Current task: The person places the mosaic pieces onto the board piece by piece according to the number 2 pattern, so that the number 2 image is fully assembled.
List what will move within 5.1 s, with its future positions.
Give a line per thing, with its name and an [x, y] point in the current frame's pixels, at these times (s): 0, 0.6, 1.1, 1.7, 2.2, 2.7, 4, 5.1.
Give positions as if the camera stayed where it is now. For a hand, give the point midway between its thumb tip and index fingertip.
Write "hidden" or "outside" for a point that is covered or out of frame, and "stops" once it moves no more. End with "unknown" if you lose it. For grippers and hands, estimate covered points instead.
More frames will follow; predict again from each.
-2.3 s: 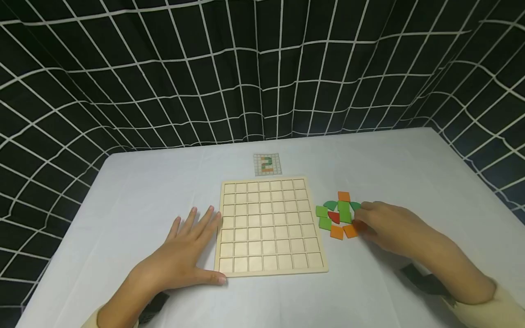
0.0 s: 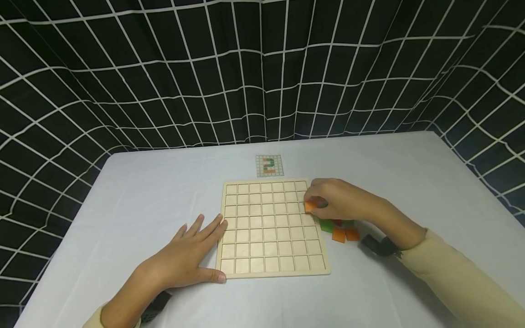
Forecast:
orange square tile: [310, 207] [287, 202] [275, 200] [273, 192] [270, 193] [255, 195] stops
right hand: [316, 212] [294, 205] [283, 204] [277, 198] [276, 198] [263, 198] [278, 221] [330, 215]

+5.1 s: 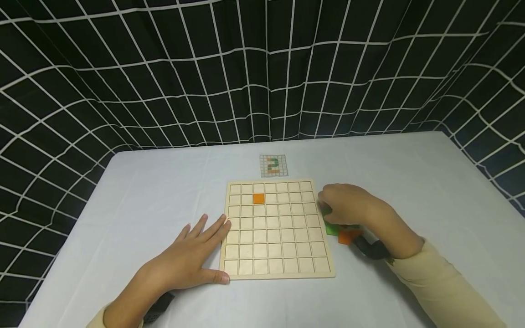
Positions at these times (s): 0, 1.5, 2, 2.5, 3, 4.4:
light green square tile: [326, 209] [300, 203] [287, 198] [278, 198] [269, 198] [271, 198]
dark green quarter-circle tile: [340, 209] [340, 209] [340, 209] [340, 209] [340, 209] [326, 192]
right hand: [335, 216] [306, 208] [295, 202] [288, 203] [282, 212] [329, 200]

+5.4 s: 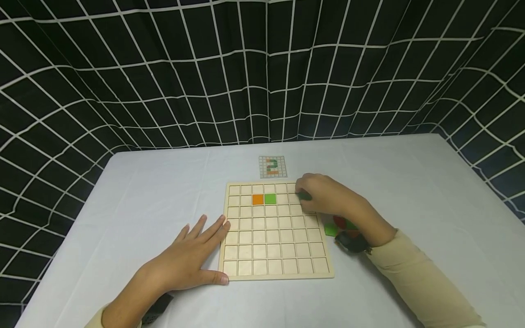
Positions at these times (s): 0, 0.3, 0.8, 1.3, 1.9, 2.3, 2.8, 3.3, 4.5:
dark green quarter-circle tile: [304, 195] [293, 197] [282, 198] stops
light green square tile: [349, 213] [349, 213] [349, 213] [349, 213] [349, 213] [349, 213] [342, 204] [334, 201] [305, 203]
right hand: [305, 200] [295, 201] [292, 200] unknown

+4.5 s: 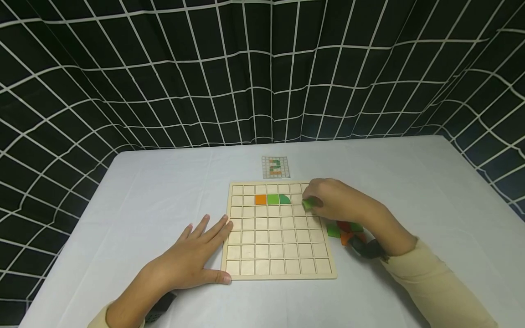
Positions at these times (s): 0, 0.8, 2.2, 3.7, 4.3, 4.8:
light green square tile: [308, 204] [288, 211] stops
dark green quarter-circle tile: [364, 210] [364, 210] [364, 210] [356, 208] [337, 214] [321, 219]
right hand: [315, 210] [300, 216] [289, 247] [359, 212] [341, 217] [324, 222]

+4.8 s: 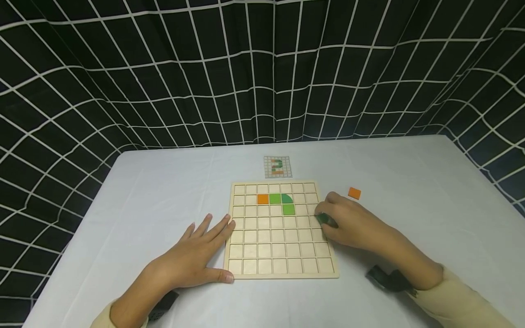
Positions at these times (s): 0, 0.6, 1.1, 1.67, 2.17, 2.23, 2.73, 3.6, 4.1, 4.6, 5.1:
dark green quarter-circle tile: [324, 219] [307, 219] [295, 220] [291, 220] stops
light green square tile: [358, 225] [358, 225] [358, 225] [358, 225] [358, 225] [358, 225] [358, 225] [358, 225] [349, 212] [331, 198] [329, 193]
red quarter-circle tile: [346, 224] [346, 224] [346, 224] [346, 224] [346, 224] [346, 224] [346, 224] [346, 224] [336, 212] [327, 203] [327, 203]
orange square tile: [350, 239] [350, 239] [350, 239] [350, 239] [350, 239] [350, 239] [350, 239] [350, 239] [343, 221] [337, 219] [330, 211]
right hand: [326, 221] [310, 222] [297, 224] [295, 224] [300, 229] [300, 232] [304, 244] [359, 228] [350, 221] [342, 211] [345, 232]

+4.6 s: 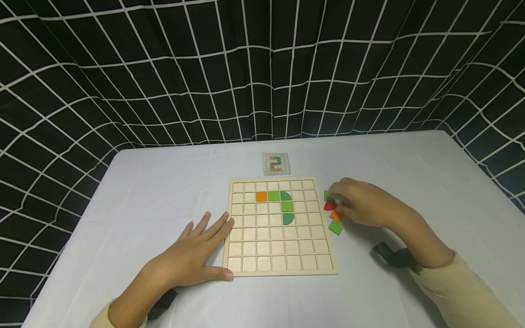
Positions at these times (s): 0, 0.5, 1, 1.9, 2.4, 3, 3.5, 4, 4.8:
light green square tile: [336, 227] [335, 225] [338, 222] [312, 219] [289, 221] [278, 221] stops
red quarter-circle tile: [330, 206] [330, 206] [330, 206] [330, 206] [330, 206] [330, 206] [330, 206] [328, 201] [326, 194]
right hand: [341, 208] [344, 228] [342, 224] [317, 225] [297, 226] [287, 224] [284, 224] [317, 207] [330, 201]

